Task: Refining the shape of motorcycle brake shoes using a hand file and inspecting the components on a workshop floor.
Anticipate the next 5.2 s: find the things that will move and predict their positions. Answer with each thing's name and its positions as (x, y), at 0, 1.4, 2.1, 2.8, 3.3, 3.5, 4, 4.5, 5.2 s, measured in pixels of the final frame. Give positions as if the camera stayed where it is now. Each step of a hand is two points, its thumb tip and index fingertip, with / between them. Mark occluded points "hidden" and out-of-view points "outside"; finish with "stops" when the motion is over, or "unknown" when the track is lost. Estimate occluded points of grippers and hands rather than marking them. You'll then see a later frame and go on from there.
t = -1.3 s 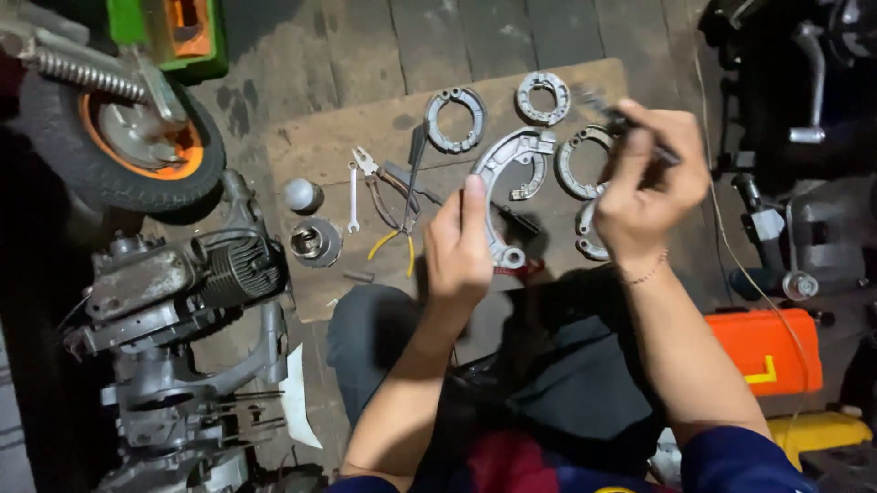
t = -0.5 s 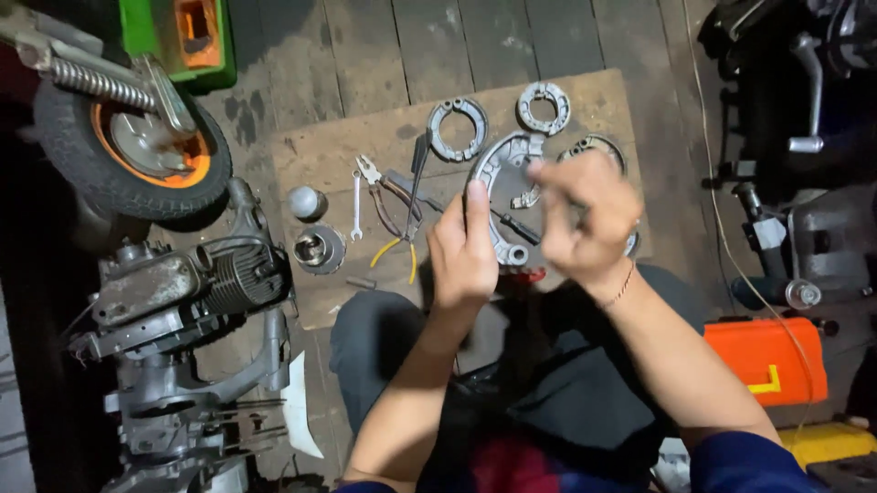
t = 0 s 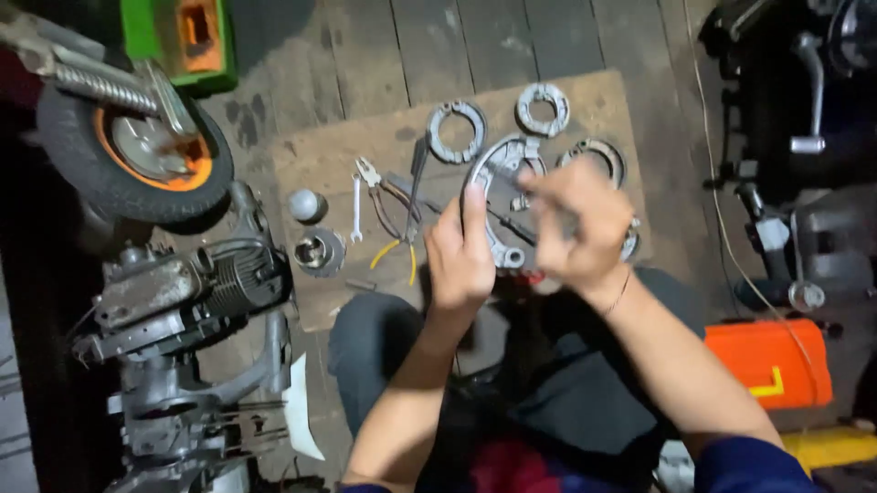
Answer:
large curved silver brake shoe: (484, 175) (498, 179) (498, 189) (491, 183) (495, 183) (493, 184) (477, 193) (479, 191) (485, 188)
small black-handled wire brush: (540, 196) (572, 168) (576, 166) (575, 168) (575, 167) (566, 170) (533, 203) (535, 199) (538, 194)
left hand: (472, 187)/(490, 224) (507, 196)/(495, 236) (512, 200)/(499, 241) (494, 194)/(490, 247) (487, 193)/(498, 240) (495, 194)/(503, 241) (458, 188)/(486, 232) (460, 188)/(482, 236) (467, 188)/(480, 238)
right hand: (537, 176)/(523, 187) (552, 171)/(555, 194) (550, 166)/(564, 194) (567, 150)/(566, 183) (556, 159)/(558, 182) (568, 154)/(567, 173) (540, 174)/(537, 175) (541, 171)/(539, 183) (534, 180)/(525, 179)

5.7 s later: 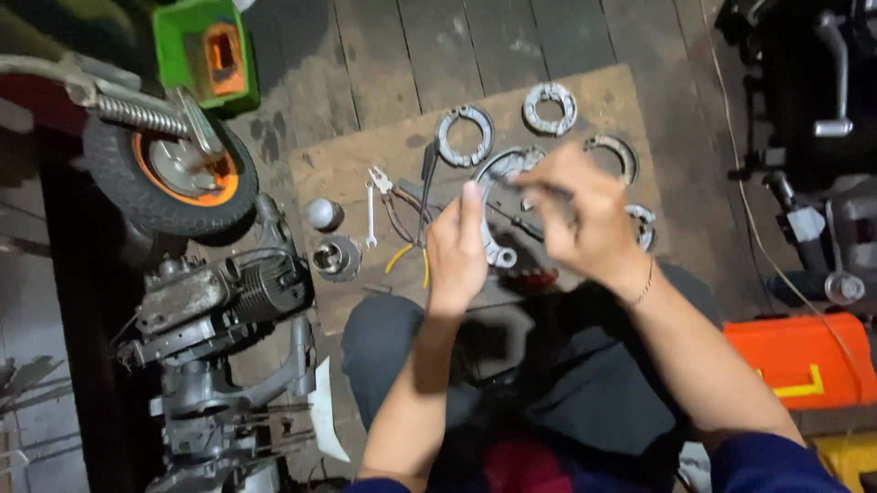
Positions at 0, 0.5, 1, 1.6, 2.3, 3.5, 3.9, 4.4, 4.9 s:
small black-handled wire brush: (537, 188) (530, 189) (540, 181) (536, 174) (542, 161) (528, 194) (537, 187) (523, 221) (540, 189)
right hand: (537, 170)/(523, 174) (528, 160)/(527, 175) (534, 161)/(529, 176) (543, 150)/(533, 161) (522, 171)/(517, 180) (521, 183)/(512, 192) (542, 161)/(530, 179) (516, 193)/(508, 211) (522, 194)/(513, 210)

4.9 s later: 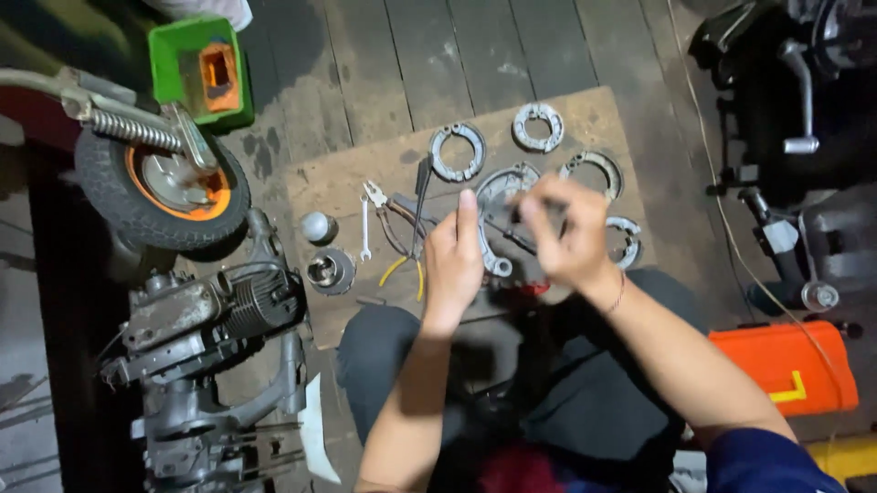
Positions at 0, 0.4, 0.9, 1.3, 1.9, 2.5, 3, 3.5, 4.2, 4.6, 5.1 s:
small black-handled wire brush: (537, 205) (535, 219) (530, 222) (532, 217) (530, 209) (531, 214) (538, 204) (545, 200) (559, 188) (542, 203) (554, 201)
left hand: (465, 201)/(482, 254) (452, 200)/(484, 252) (448, 190)/(487, 239) (461, 195)/(488, 244) (457, 191)/(487, 239) (454, 195)/(485, 244) (451, 200)/(480, 243) (461, 198)/(488, 242) (466, 200)/(477, 251) (469, 198)/(476, 250) (490, 201)/(491, 250)
right hand: (521, 209)/(511, 225) (538, 195)/(518, 214) (524, 217)/(513, 240) (534, 201)/(517, 220) (530, 198)/(515, 214) (528, 212)/(514, 231) (521, 208)/(506, 211) (538, 191)/(520, 194) (541, 181)/(530, 194) (528, 196)/(523, 201) (533, 183)/(541, 191)

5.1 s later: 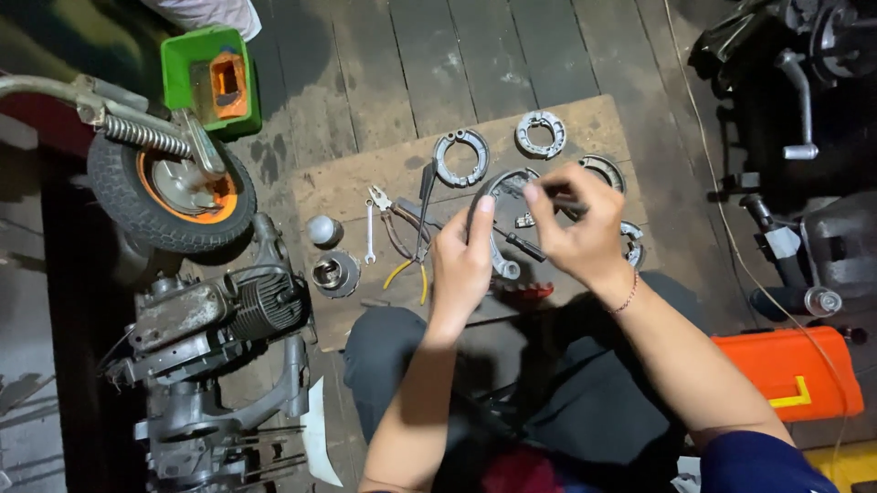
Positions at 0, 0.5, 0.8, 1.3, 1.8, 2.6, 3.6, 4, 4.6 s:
small black-handled wire brush: (551, 200) (537, 237) (537, 234) (557, 199) (544, 227) (555, 208) (537, 239) (559, 204) (560, 211)
right hand: (531, 183)/(538, 191) (529, 192)/(543, 213) (530, 189)/(545, 209) (535, 185)/(543, 205) (520, 196)/(539, 207) (524, 191)/(537, 210) (531, 196)/(544, 203) (533, 192)/(543, 202) (528, 193)/(537, 208)

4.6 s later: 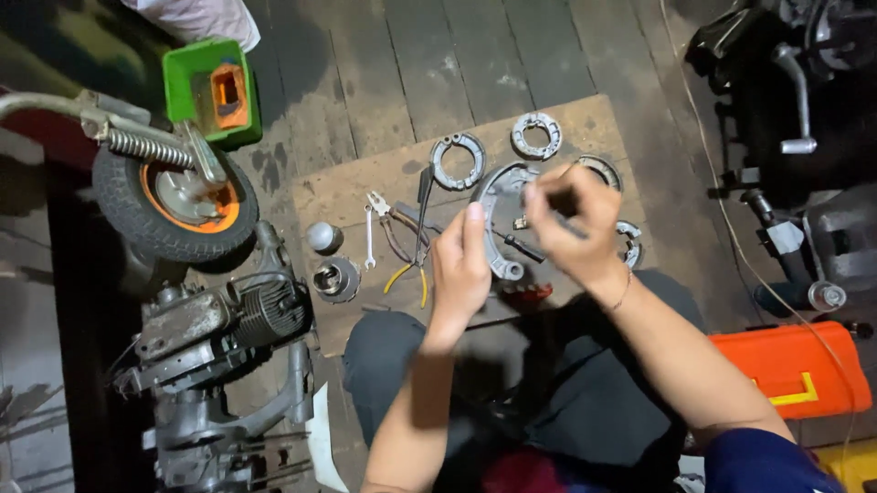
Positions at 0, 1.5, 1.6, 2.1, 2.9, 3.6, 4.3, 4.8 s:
large curved silver brake shoe: (486, 200) (485, 203) (484, 210) (479, 207) (492, 219) (494, 216) (495, 214) (483, 210)
small black-handled wire brush: (554, 212) (553, 206) (536, 246) (541, 241) (545, 233) (551, 233) (549, 227) (543, 226)
right hand: (521, 195)/(531, 210) (517, 202)/(538, 225) (514, 210)/(539, 232) (502, 229)/(529, 253) (513, 205)/(536, 239) (513, 217)/(545, 250) (516, 204)/(523, 223) (539, 186)/(537, 208)

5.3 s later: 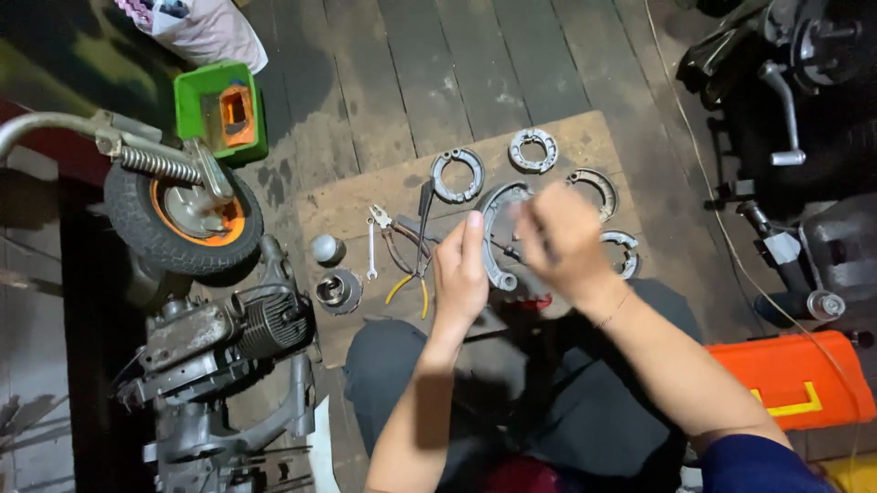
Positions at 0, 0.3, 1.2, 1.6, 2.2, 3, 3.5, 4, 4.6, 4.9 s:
large curved silver brake shoe: (489, 216) (489, 216) (477, 211) (472, 213) (468, 213) (467, 209) (467, 208) (471, 206) stops
small black-handled wire brush: (537, 230) (536, 226) (542, 212) (520, 234) (514, 236) (530, 220) (531, 218) (547, 200) (552, 204) (526, 234)
left hand: (471, 216)/(492, 253) (475, 218)/(492, 254) (462, 217)/(474, 260) (461, 217)/(476, 256) (453, 215)/(472, 250) (451, 210)/(465, 252) (453, 217)/(472, 254) (456, 218)/(471, 257) (470, 218)/(480, 258) (469, 220)/(480, 255)
right hand: (508, 213)/(518, 232) (502, 218)/(515, 241) (519, 196)/(533, 204) (493, 218)/(516, 220) (483, 227)/(499, 229) (514, 201)/(529, 192) (501, 214)/(514, 213) (521, 201)/(533, 203) (540, 190)/(542, 204) (505, 216)/(519, 221)

